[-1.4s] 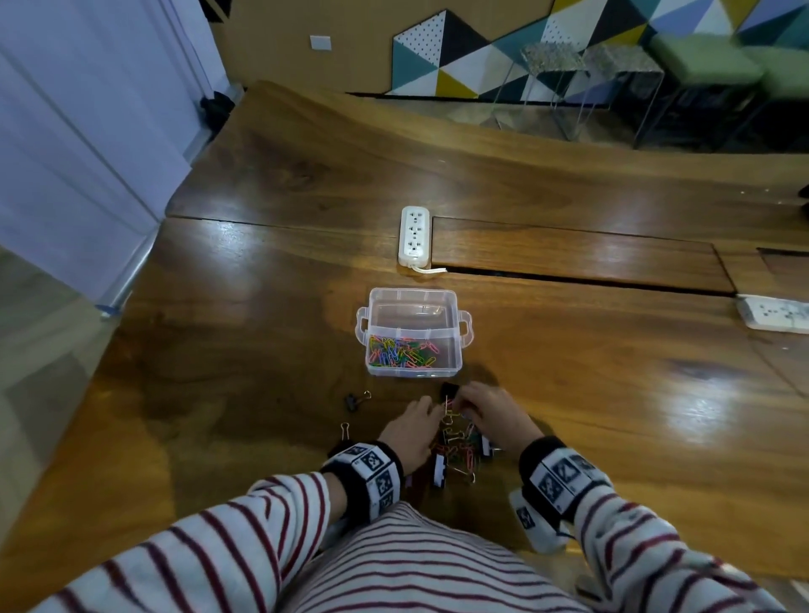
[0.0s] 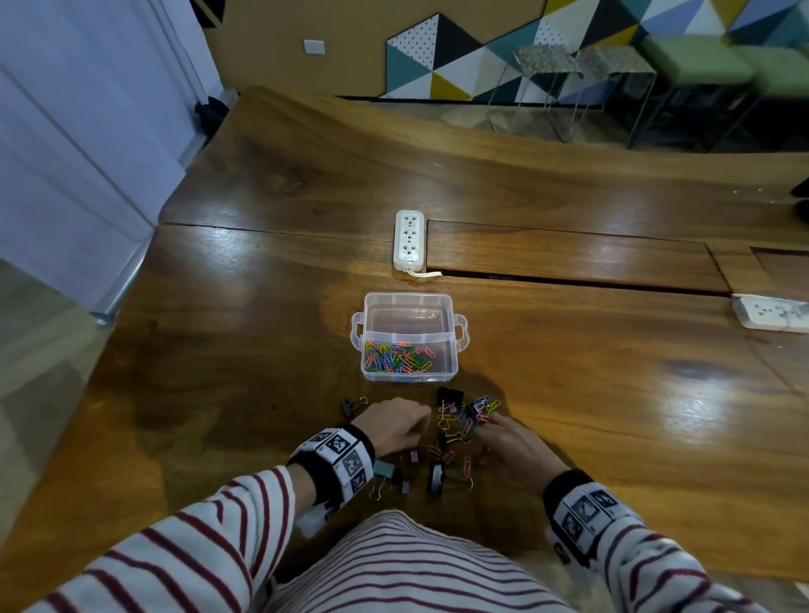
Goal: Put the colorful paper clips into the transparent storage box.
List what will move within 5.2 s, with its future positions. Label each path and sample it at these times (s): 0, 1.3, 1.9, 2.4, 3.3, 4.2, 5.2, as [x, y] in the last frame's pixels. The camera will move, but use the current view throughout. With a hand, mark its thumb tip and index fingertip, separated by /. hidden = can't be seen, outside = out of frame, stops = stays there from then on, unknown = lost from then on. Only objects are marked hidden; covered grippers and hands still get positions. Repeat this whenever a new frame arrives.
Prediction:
large black binder clip: [449, 398] [449, 398] [449, 398] [449, 398] [454, 394] [389, 422] [389, 422]
left hand: [420, 431]/[422, 425] [374, 341]/[391, 335] [406, 451]/[415, 437] [437, 427]/[452, 415] [436, 403]/[455, 392] [456, 425]/[454, 388] [385, 349]/[389, 344]
right hand: [480, 448]/[464, 434] [452, 450]/[447, 444] [423, 349]/[417, 344] [462, 458]/[448, 435] [480, 443]/[477, 421] [491, 439]/[490, 422] [463, 383]/[458, 375]

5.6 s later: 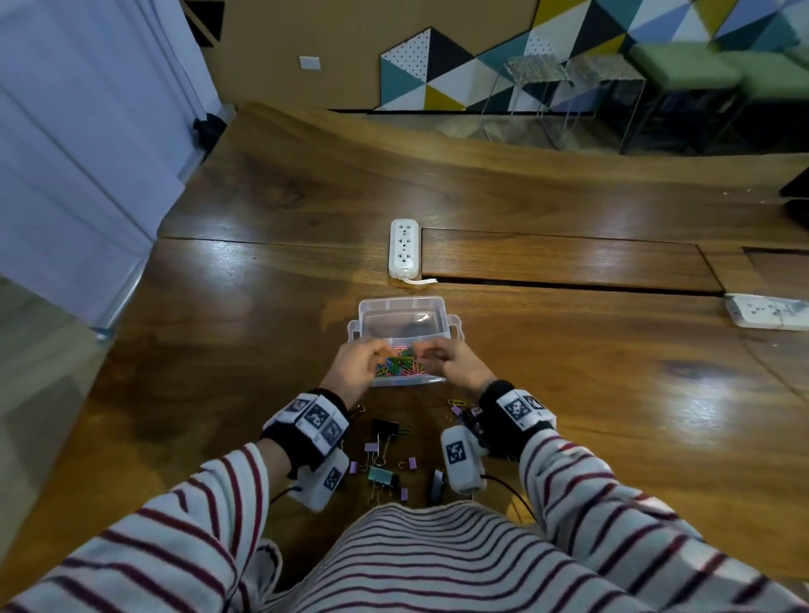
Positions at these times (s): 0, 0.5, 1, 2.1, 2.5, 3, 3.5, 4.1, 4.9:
left hand: [373, 357]/[392, 352] [443, 418]/[464, 404] [433, 442]/[419, 421] [450, 432]/[467, 422] [432, 442]/[454, 418] [404, 368]/[410, 360] [376, 362]/[398, 358] [404, 427]/[402, 406] [401, 427]/[410, 410]
right hand: [432, 367]/[417, 352] [485, 422]/[487, 412] [480, 426]/[487, 425] [503, 429]/[507, 421] [488, 418]/[491, 410] [447, 368]/[447, 361] [490, 388]/[478, 381] [497, 410]/[494, 395] [474, 421]/[468, 409]

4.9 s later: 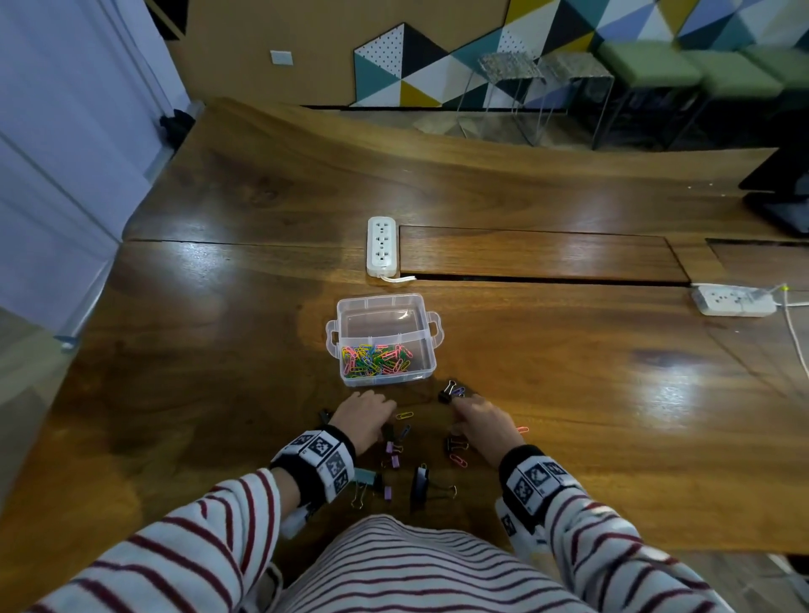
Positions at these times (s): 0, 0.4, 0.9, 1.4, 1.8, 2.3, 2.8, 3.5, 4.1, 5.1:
left hand: [383, 426]/[391, 409] [395, 432]/[396, 429] [408, 442]/[427, 423] [389, 425]/[392, 422] [397, 458]/[419, 431] [397, 385]/[395, 381] [357, 364]/[379, 354] [394, 420]/[405, 408] [380, 348]/[388, 347] [357, 369]/[366, 369]
right hand: [455, 417]/[449, 405] [465, 461]/[465, 449] [457, 457]/[449, 440] [518, 429]/[523, 417] [517, 438]/[515, 417] [513, 418]/[513, 406] [408, 351]/[404, 344] [428, 459]/[418, 449] [482, 424]/[478, 409] [474, 388]/[472, 374]

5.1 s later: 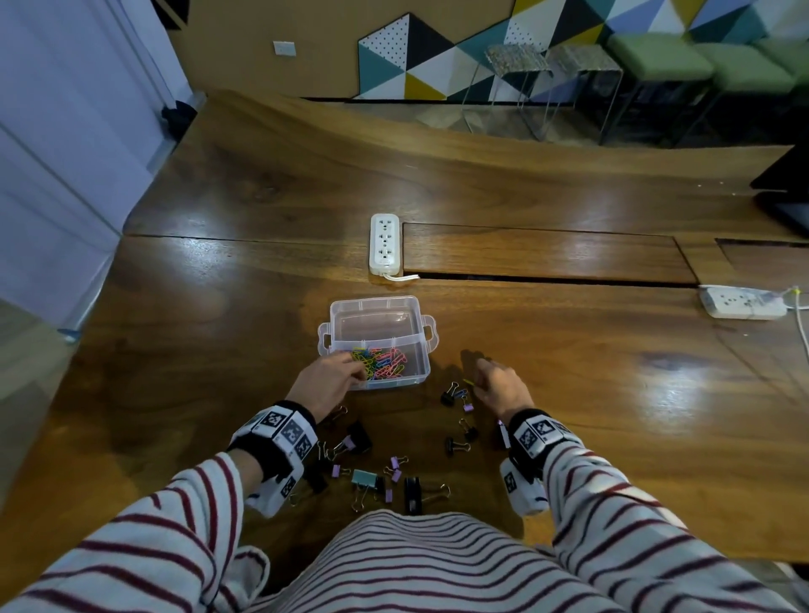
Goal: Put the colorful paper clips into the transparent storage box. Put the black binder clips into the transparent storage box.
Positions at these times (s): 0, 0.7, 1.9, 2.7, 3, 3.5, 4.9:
transparent storage box: [378, 343] [380, 356] stops
large black binder clip: [413, 494] [413, 494] [413, 494] [419, 393] [398, 330] hidden hidden
large black binder clip: [358, 437] [358, 437] [358, 437] [363, 437] [352, 427] [365, 344] [370, 338]
large black binder clip: [502, 435] [502, 435] [502, 435] [502, 435] [502, 435] [502, 435] [400, 337]
left hand: [359, 370]/[368, 370] [335, 372]/[326, 330] [326, 397]/[328, 382] [370, 435]/[370, 419] [347, 423]/[355, 422] [346, 345]/[352, 351] [331, 481]/[326, 441]
right hand: [477, 390]/[475, 375] [395, 362]/[394, 358] [415, 374]/[409, 366] [424, 382]/[409, 386] [402, 322]/[399, 317] [501, 375]/[489, 365] [407, 341]/[401, 318]

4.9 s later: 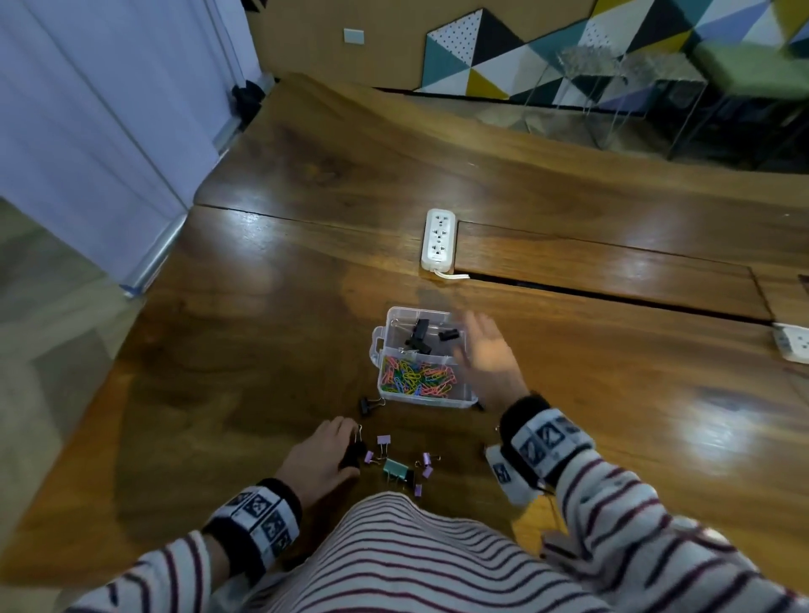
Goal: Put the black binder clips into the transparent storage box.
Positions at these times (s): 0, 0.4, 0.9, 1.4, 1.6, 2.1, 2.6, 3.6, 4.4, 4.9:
large black binder clip: [353, 455] [358, 383] [417, 333] [423, 329] [422, 333] [419, 332] [419, 332] [419, 332] hidden hidden
mint green binder clip: [396, 469] [412, 446] [431, 419] [446, 327] stops
small black binder clip: hidden [359, 446] [359, 446] [359, 446] [359, 446] [360, 448] [366, 421] [379, 367] hidden hidden
small lilac binder clip: [369, 456] [369, 456] [369, 456] [369, 456] [369, 456] [369, 456] [369, 451] [391, 363] hidden hidden
left hand: [364, 466]/[362, 426] [365, 398]/[369, 376] [407, 339]/[425, 317] [410, 335]/[413, 338] [406, 319]/[409, 313] [364, 455]/[372, 416] [378, 450]/[379, 434] [390, 380]/[390, 368] [374, 436]/[382, 390] [387, 448]/[394, 422]
right hand: [457, 340]/[453, 316] [398, 476]/[377, 460] [432, 421]/[428, 406] [458, 333]/[466, 312] [472, 347]/[470, 333] [442, 476]/[412, 444] [445, 456]/[432, 438] [456, 421]/[455, 414] [431, 383]/[418, 374] [421, 479]/[406, 455]

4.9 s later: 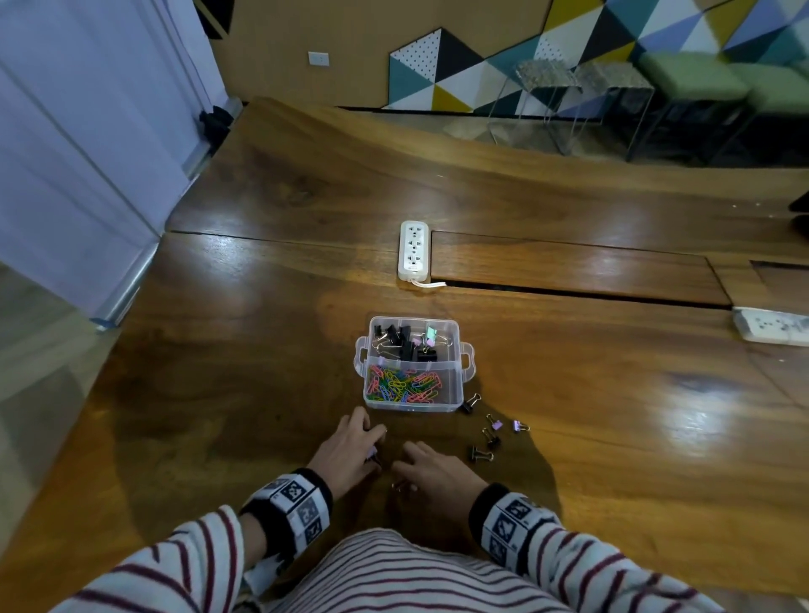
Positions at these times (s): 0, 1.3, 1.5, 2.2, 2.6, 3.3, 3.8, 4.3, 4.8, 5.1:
small lilac binder clip: [372, 454] [352, 420] [374, 375] [376, 359] [377, 352] [377, 352] [377, 352] hidden hidden hidden
small lilac binder clip: [497, 425] [497, 425] [497, 425] [497, 425] [497, 425] [499, 429] [497, 435] [394, 334] [394, 344] hidden
left hand: [377, 460]/[383, 434] [364, 428]/[364, 412] [380, 385]/[378, 370] [400, 343]/[412, 328] [496, 403]/[499, 397] [475, 428]/[505, 414] [495, 443]/[503, 429] [394, 339]/[393, 331] stops
right hand: [412, 488]/[396, 465] [470, 342]/[462, 328] [505, 396]/[497, 386] [469, 455]/[468, 435] [485, 468]/[463, 428] [500, 492]/[481, 476] [530, 449]/[529, 438] [519, 419]/[509, 399] [516, 429]/[503, 405] [494, 440]/[475, 414]

